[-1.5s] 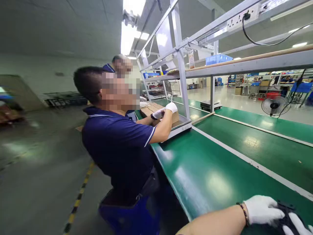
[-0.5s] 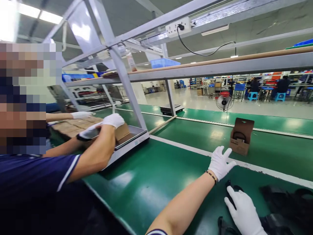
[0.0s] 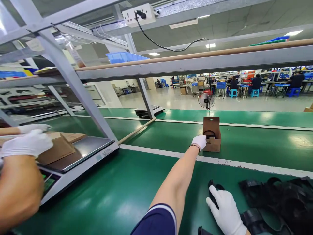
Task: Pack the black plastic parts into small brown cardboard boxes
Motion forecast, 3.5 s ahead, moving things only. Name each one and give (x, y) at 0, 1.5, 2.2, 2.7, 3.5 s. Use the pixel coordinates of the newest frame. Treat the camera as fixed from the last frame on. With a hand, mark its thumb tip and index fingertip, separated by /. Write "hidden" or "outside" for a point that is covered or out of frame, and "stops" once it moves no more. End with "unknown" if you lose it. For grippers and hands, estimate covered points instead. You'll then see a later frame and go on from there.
small brown cardboard box: (212, 137) outside outside (193, 230) (193, 220)
black plastic ring bracket: (215, 192) (192, 215) hidden hidden hidden
left hand: (208, 143)/(206, 140) (174, 214)/(178, 186) outside/(197, 208) (190, 228)/(198, 212) (192, 216)/(188, 190)
right hand: (209, 201)/(211, 188) (212, 217)/(207, 197) outside/(209, 202) (213, 232)/(209, 219) (205, 230)/(201, 217)

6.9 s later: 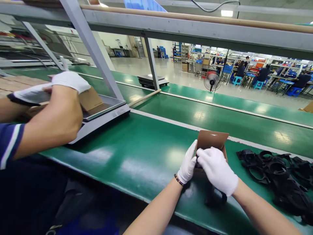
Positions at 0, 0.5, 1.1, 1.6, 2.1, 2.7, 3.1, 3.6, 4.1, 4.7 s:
small brown cardboard box: (212, 150) (220, 158) (225, 153) (218, 152) (217, 153) (208, 144) (159, 127) hidden hidden hidden
black plastic ring bracket: (199, 161) (211, 161) hidden hidden hidden hidden hidden hidden hidden hidden
black plastic ring bracket: (215, 198) (215, 198) (215, 198) (215, 198) (215, 198) (215, 198) (215, 192) (220, 157) (219, 153) (220, 154)
left hand: (194, 158)/(196, 141) (205, 161)/(197, 141) (206, 172)/(208, 149) (202, 160)/(199, 144) (204, 160)/(199, 144) (208, 157)/(211, 148) (169, 129)/(166, 124) (209, 147)/(207, 140) (205, 139)/(204, 137) (206, 143)/(207, 142)
right hand: (204, 159)/(201, 155) (217, 159)/(226, 146) (217, 171)/(220, 156) (218, 171)/(212, 168) (211, 171)/(206, 170) (215, 164)/(209, 161) (203, 210)/(212, 197) (213, 164)/(216, 162) (214, 159)/(216, 156) (212, 160)/(217, 157)

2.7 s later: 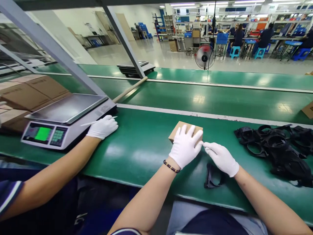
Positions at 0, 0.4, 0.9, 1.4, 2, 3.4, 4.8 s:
small brown cardboard box: (185, 134) (139, 119) hidden hidden hidden hidden outside
small brown cardboard box: (309, 110) (309, 110) (309, 110) (309, 110) (309, 110) (266, 90) (195, 137)
black plastic ring bracket: (215, 177) (212, 173) (215, 139) (214, 136) (216, 136) (216, 134) (197, 139)
left hand: (200, 142)/(202, 133) (154, 119)/(151, 115) (204, 131)/(202, 124) (198, 124)/(198, 122) (200, 127)/(202, 126) (245, 102)/(241, 100) (184, 133)/(185, 122)
right hand: (208, 149)/(202, 146) (200, 190)/(208, 178) (208, 147)/(211, 145) (208, 143)/(211, 139) (207, 143)/(212, 140) (203, 141)/(205, 139) (216, 131)/(216, 120)

